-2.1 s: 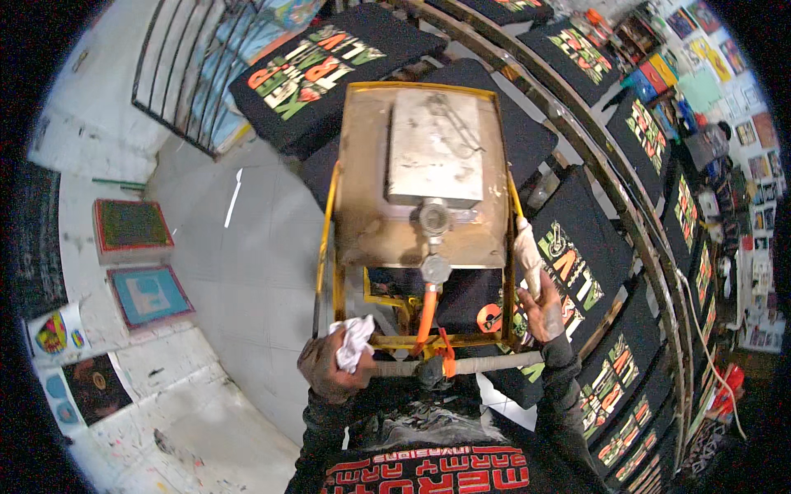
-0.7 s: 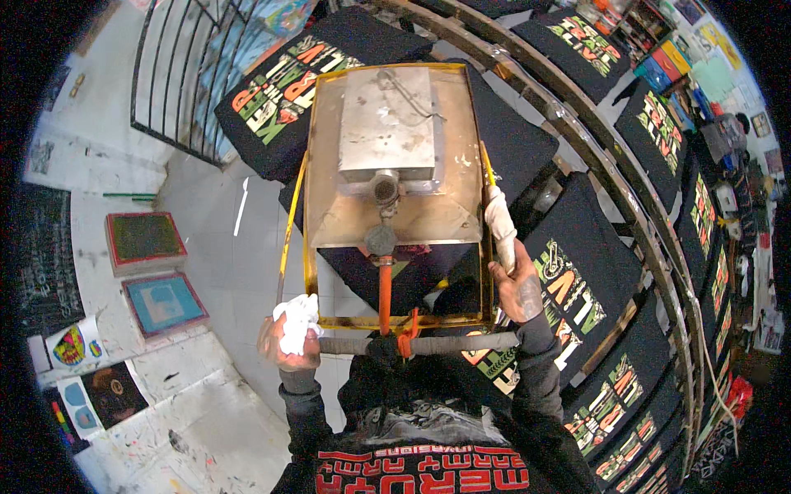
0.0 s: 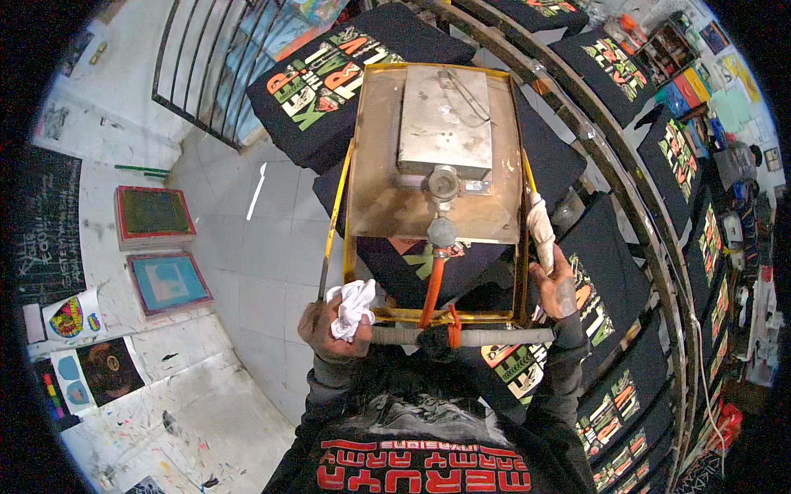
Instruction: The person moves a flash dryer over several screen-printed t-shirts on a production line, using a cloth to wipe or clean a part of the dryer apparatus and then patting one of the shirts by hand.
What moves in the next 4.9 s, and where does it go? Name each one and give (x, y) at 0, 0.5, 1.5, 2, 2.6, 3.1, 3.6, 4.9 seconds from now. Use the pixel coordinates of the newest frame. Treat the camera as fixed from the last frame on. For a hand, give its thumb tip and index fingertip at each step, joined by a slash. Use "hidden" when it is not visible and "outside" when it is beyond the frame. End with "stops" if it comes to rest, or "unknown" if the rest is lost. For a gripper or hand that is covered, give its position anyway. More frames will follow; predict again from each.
crumpled white cloth: (352, 308) (358, 309) (367, 312) stops
left hand: (362, 317)/(342, 295) (366, 321)/(347, 291) (377, 322)/(360, 297) stops
right hand: (533, 266)/(541, 241) (535, 269)/(547, 246) (532, 286)/(549, 261) stops

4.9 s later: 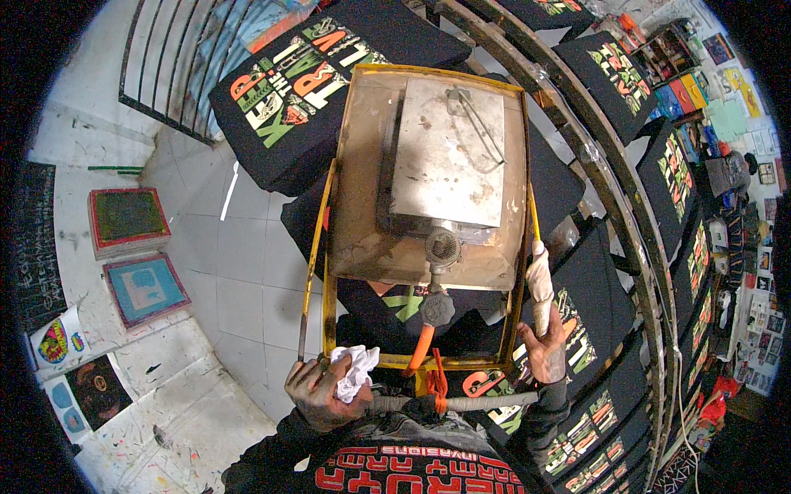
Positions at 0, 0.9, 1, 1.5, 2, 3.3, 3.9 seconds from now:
metal flash dryer with yellow frame: (433, 220) (434, 221) (431, 221) (432, 224) (428, 266) (368, 327) (362, 318)
crumpled white cloth: (355, 370) (355, 373) (355, 363) (353, 330) (356, 383) (352, 466) (347, 465)
left hand: (363, 381)/(344, 356) (358, 379)/(344, 357) (359, 374)/(345, 352) (360, 343)/(340, 325) (366, 392)/(348, 376) (361, 466)/(346, 455) (354, 466)/(340, 455)
right hand: (521, 327)/(546, 298) (526, 321)/(540, 300) (531, 309)/(538, 296) (530, 266)/(537, 255) (524, 304)/(536, 290) (491, 362)/(504, 356) (480, 231)/(493, 203)

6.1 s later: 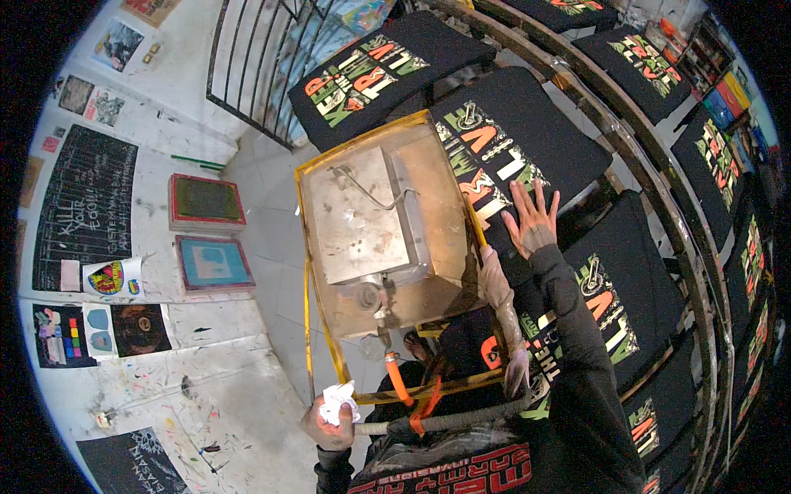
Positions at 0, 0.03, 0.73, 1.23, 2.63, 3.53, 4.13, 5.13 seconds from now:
metal flash dryer with yellow frame: (386, 253) (386, 253) (387, 251) (387, 253) (390, 255) (370, 239) (355, 194) (369, 96)
crumpled white cloth: (337, 403) (337, 403) (337, 400) (338, 400) (346, 404) (307, 380) (280, 329) (303, 148)
left hand: (344, 405)/(336, 392) (344, 404)/(337, 392) (342, 403)/(335, 390) (342, 404)/(338, 390) (353, 408)/(340, 393) (316, 383)/(304, 372) (290, 336)/(283, 316) (301, 160)/(298, 139)
right hand: (506, 214)/(514, 182) (506, 211)/(515, 180) (501, 210)/(511, 179) (550, 234)/(527, 213) (525, 258)/(520, 254) (482, 299)/(495, 286) (456, 256)/(467, 241) (471, 144)/(482, 137)

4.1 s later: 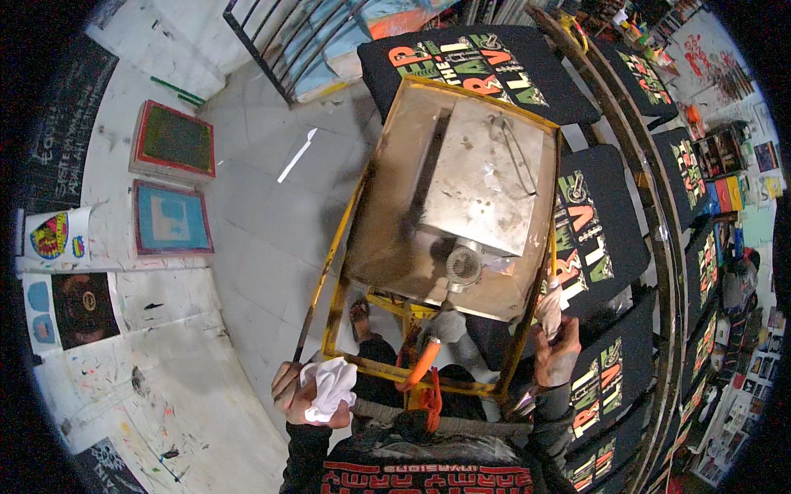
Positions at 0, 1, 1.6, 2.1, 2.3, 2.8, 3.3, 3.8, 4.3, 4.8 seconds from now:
metal flash dryer with yellow frame: (454, 235) (490, 111) (498, 106) (510, 93) (515, 98) (517, 102) (514, 103) (517, 101) (518, 100) (525, 82)
crumpled white cloth: (329, 388) (401, 146) (375, 158) (401, 147) (410, 165) (451, 90) (497, 64) (500, 66) (443, 72) (415, 92)
left hand: (347, 400)/(328, 367) (393, 163)/(394, 129) (366, 167)/(367, 143) (403, 153)/(400, 136) (406, 168)/(401, 155) (455, 88)/(448, 88) (502, 68)/(495, 51) (504, 73)/(498, 51) (458, 78)/(443, 65) (428, 100)/(412, 83)
right hand: (541, 329)/(554, 319) (564, 211)/(576, 209) (553, 212)/(568, 209) (575, 187)/(585, 187) (582, 178)/(591, 180) (582, 176)/(593, 179) (581, 180)/(594, 176) (582, 182)/(594, 183) (581, 181)/(592, 179) (572, 190)/(586, 192)

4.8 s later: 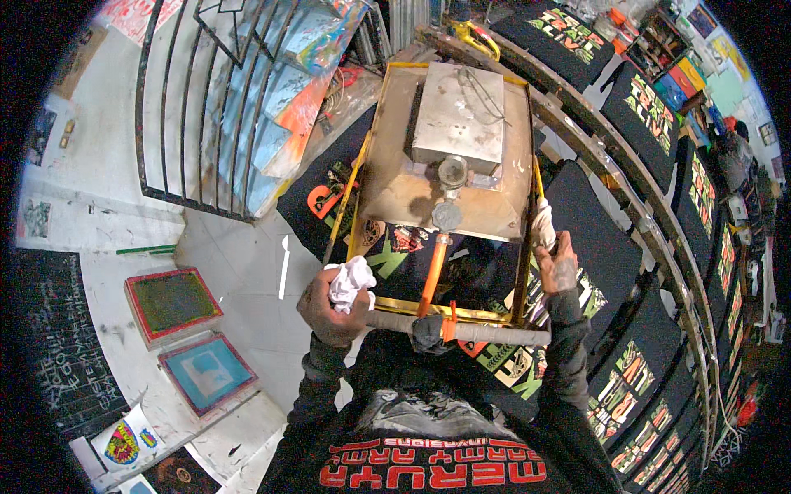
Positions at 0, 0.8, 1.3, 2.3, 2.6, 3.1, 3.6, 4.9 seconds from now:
crumpled white cloth: (351, 283) (330, 292) (333, 305) (339, 290) stops
left hand: (366, 287)/(343, 272) (338, 295)/(311, 279) (340, 307)/(322, 289) (345, 295)/(325, 274) stops

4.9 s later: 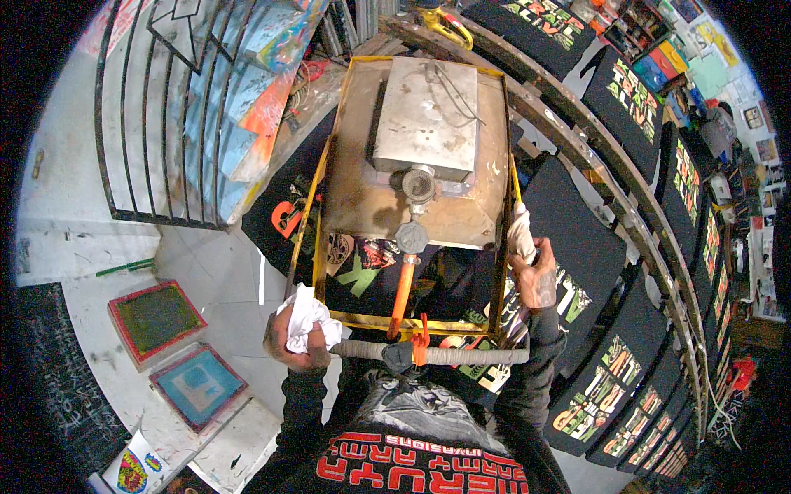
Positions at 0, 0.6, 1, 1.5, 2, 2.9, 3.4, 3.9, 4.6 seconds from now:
metal flash dryer with yellow frame: (418, 183) (409, 186) (411, 186) (411, 195) (381, 209) (357, 197) stops
crumpled white cloth: (309, 319) (321, 306) (331, 293) (322, 298) (326, 335) (317, 361) (314, 358) stops
left hand: (316, 324)/(293, 301) (331, 311)/(317, 288) (341, 301)/(319, 275) (338, 310)/(320, 283) (340, 339)/(315, 319) (321, 360)/(303, 347) (316, 360)/(295, 345) (318, 354)/(292, 340) (316, 353)/(293, 340)
right hand: (516, 257)/(529, 247) (522, 240)/(529, 234) (532, 222)/(536, 220) (540, 222)/(538, 221) (512, 230)/(515, 227) (478, 221)/(484, 215) (476, 220)/(482, 207) (486, 212)/(488, 207) (480, 215)/(482, 206)

